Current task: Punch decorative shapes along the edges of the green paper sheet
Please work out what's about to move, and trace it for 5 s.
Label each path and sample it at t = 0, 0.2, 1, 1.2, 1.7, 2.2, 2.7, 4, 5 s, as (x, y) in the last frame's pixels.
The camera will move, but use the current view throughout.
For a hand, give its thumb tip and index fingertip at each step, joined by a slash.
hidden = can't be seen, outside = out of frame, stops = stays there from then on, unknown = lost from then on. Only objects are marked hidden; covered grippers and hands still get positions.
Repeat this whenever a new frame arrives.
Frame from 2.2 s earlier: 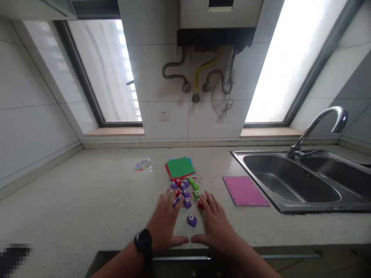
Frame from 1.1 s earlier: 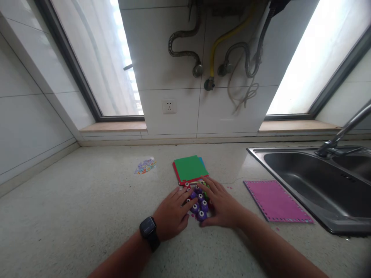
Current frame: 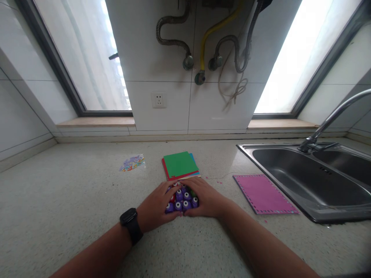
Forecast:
left hand: (180, 214)/(183, 187) (179, 214)/(182, 187) (182, 214)/(183, 186) (182, 215)/(182, 185) (181, 215)/(181, 183) (182, 216)/(180, 182) (140, 175)/(143, 159) (159, 180)/(168, 175) (165, 184)/(174, 179)
right hand: (186, 218)/(179, 184) (186, 216)/(179, 184) (186, 217)/(179, 185) (187, 217)/(179, 185) (186, 219)/(179, 184) (185, 218)/(179, 183) (207, 179)/(205, 161) (197, 173)/(193, 171) (203, 171)/(202, 166)

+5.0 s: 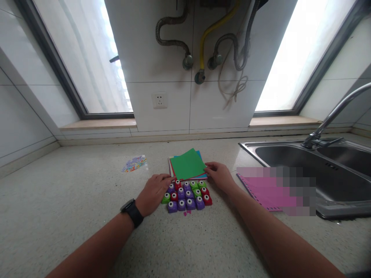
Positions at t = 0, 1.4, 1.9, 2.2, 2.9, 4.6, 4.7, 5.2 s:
green paper sheet: (189, 164) (180, 157) (180, 158) (180, 159) (180, 162) hidden hidden (145, 174)
left hand: (168, 182)/(177, 178) (171, 179)/(174, 186) (171, 178)/(173, 186) (171, 180)/(173, 181) (171, 180)/(172, 184) (157, 167)/(155, 184) (159, 169)/(161, 178) (156, 170)/(158, 166)
right hand: (206, 169)/(204, 165) (203, 166)/(203, 164) (202, 167)/(202, 165) (202, 168)/(202, 166) (201, 169)/(199, 166) (198, 179)/(193, 179) (199, 178)/(194, 177) (199, 177)/(195, 176)

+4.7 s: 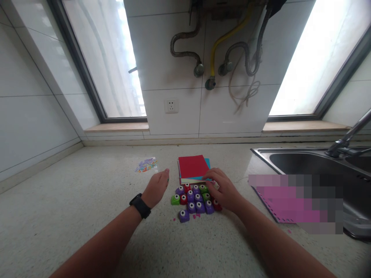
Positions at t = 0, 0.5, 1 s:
left hand: (170, 171)/(172, 179) (167, 172)/(169, 168) (162, 173)/(164, 180)

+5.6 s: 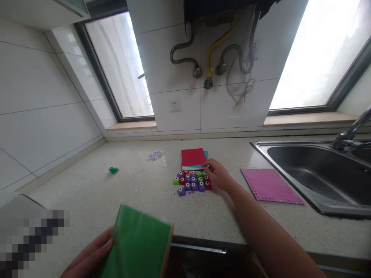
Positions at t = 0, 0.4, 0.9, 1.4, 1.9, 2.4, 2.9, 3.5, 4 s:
plastic-wrapped pack of paper: hidden (188, 164) (182, 153) (183, 153) (185, 154) (185, 155) (184, 156) (184, 156) (176, 152)
right hand: (206, 169)/(202, 168) (208, 160)/(201, 163) (205, 159)/(211, 152) (208, 157)/(209, 157) (202, 160)/(203, 162) (199, 163)/(201, 164) (201, 159)/(203, 164) (202, 160)/(202, 165) (204, 159)/(206, 164)

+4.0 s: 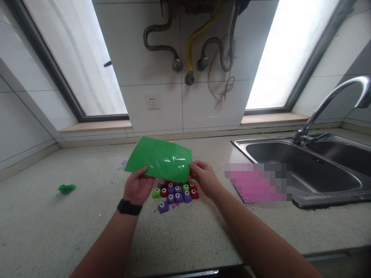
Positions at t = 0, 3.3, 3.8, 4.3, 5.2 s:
right hand: (189, 164)/(190, 169) (192, 167)/(190, 165) (193, 168)/(190, 166) (193, 168)/(190, 168) (187, 189)/(185, 173)

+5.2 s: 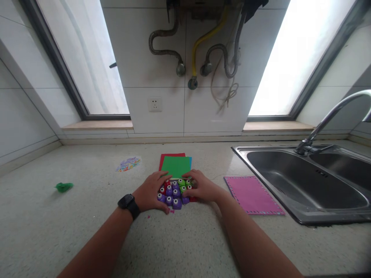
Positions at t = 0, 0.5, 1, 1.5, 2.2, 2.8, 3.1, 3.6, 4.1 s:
green paper sheet: (176, 166) (175, 168) (179, 168) (188, 162) (182, 153) (164, 174) (159, 170) (146, 162) (153, 167)
bunch of colorful craft punches: (175, 193) (173, 194) (173, 194) (173, 194) (173, 194) (173, 194) (173, 194) (168, 193) (168, 196)
left hand: (168, 214)/(172, 177) (150, 170)/(157, 170) (155, 185)/(157, 183) (151, 190)/(159, 180) (153, 181)/(156, 176) (158, 186)/(161, 177) (152, 178)/(154, 178) (147, 172)/(147, 174) (154, 181)/(154, 176)
right hand: (183, 195)/(183, 178) (188, 174)/(186, 176) (192, 172)/(191, 173) (200, 168)/(201, 162) (200, 161)/(202, 159) (186, 171)/(186, 169) (184, 175)/(183, 169) (171, 207)/(168, 182) (175, 188)/(173, 186)

